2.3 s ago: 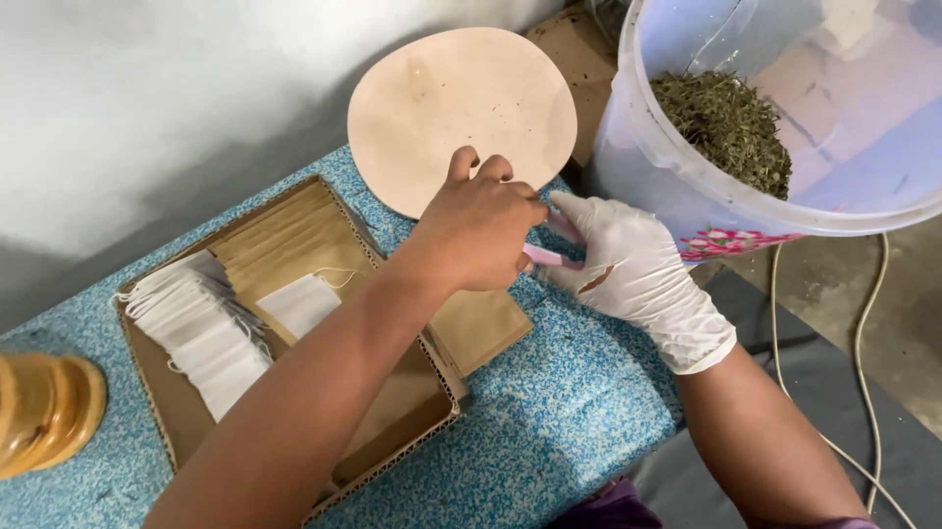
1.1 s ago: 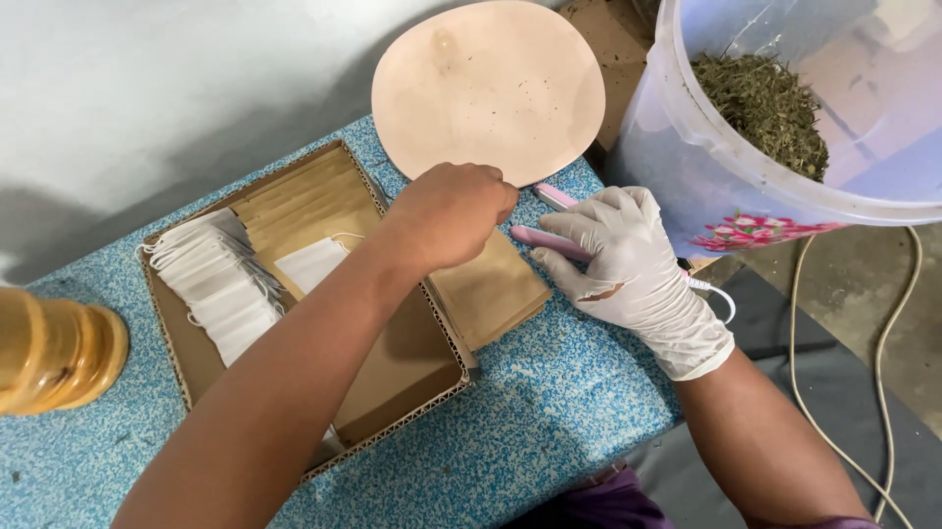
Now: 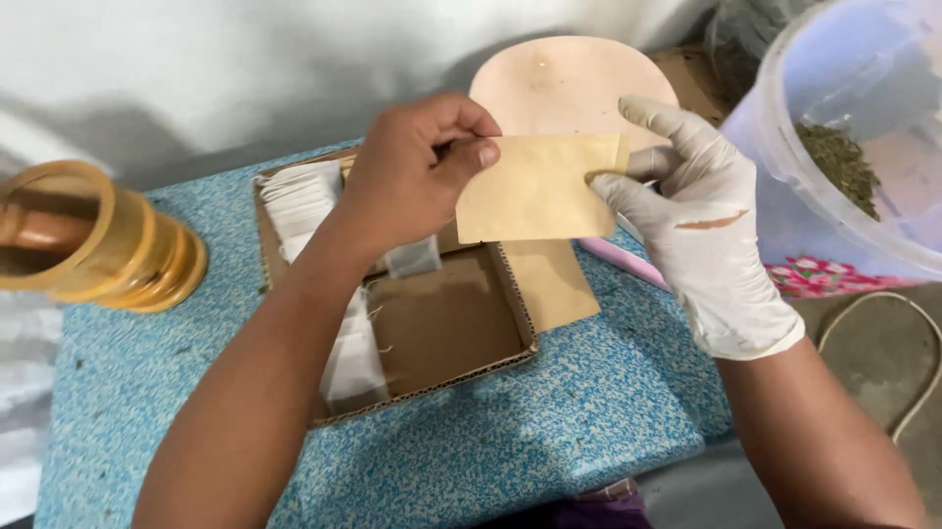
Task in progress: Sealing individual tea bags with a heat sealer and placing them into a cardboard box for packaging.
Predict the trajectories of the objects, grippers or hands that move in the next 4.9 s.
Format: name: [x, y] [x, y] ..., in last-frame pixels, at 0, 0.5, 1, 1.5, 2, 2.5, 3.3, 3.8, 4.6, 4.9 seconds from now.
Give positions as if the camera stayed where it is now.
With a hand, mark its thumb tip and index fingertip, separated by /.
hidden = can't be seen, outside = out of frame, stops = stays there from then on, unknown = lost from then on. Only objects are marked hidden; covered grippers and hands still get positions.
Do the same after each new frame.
brown paper pouch: [539, 187] [382, 201] [371, 213] [362, 218] [350, 207] [353, 217] [350, 206] [353, 206] [345, 211] [344, 223]
left hand: [493, 145]/[494, 153] [335, 227]/[331, 208] [413, 284]/[376, 151] [394, 258]/[363, 152] [378, 248]/[374, 175] [377, 255]/[358, 189] [376, 261]/[337, 152] [378, 267]/[348, 165] [371, 272]/[337, 172] [382, 277]/[346, 188]
right hand: [598, 182]/[629, 108] [431, 170]/[429, 115] [391, 195]/[385, 136] [376, 194]/[362, 149] [394, 195]/[383, 144] [373, 208]/[374, 145] [383, 208]/[378, 121] [380, 216]/[379, 128] [397, 205]/[387, 90] [380, 223]/[375, 97]

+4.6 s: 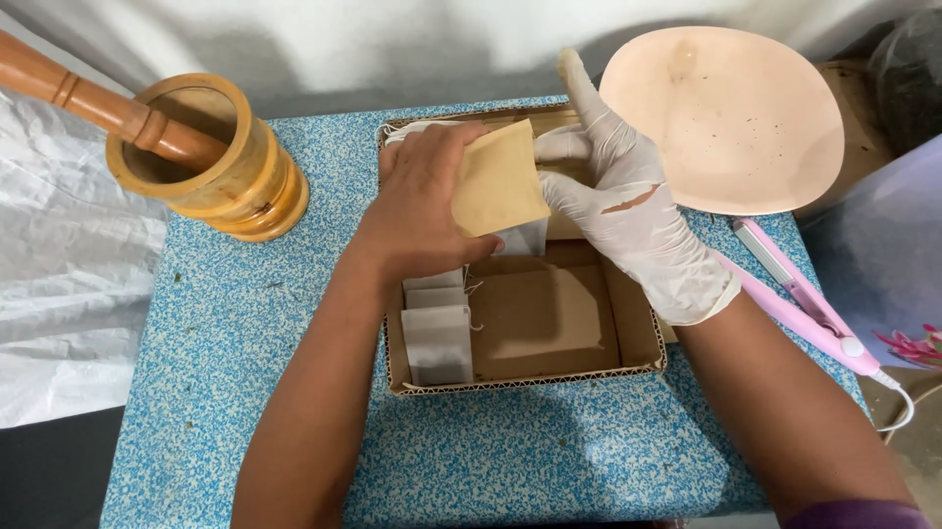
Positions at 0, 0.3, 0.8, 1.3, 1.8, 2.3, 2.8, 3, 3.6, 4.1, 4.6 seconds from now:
white tea bag: [523, 237] [523, 237] [523, 237] [523, 237] [523, 237] [523, 237] [523, 237] [528, 231] [538, 179] [560, 131] [551, 134]
left hand: [493, 248]/[484, 138] [503, 255]/[482, 156] [494, 249]/[490, 144] [514, 247]/[499, 135] [522, 246]/[491, 138] [525, 258]/[492, 129] stops
right hand: [546, 185]/[571, 56] [524, 200]/[559, 63] [543, 195]/[559, 62] [539, 196]/[533, 79] [542, 177]/[548, 88] [561, 193]/[531, 112] [558, 198]/[527, 119] [558, 194]/[520, 143] [557, 163]/[532, 126] [579, 127]/[593, 90] [569, 137]/[585, 91]

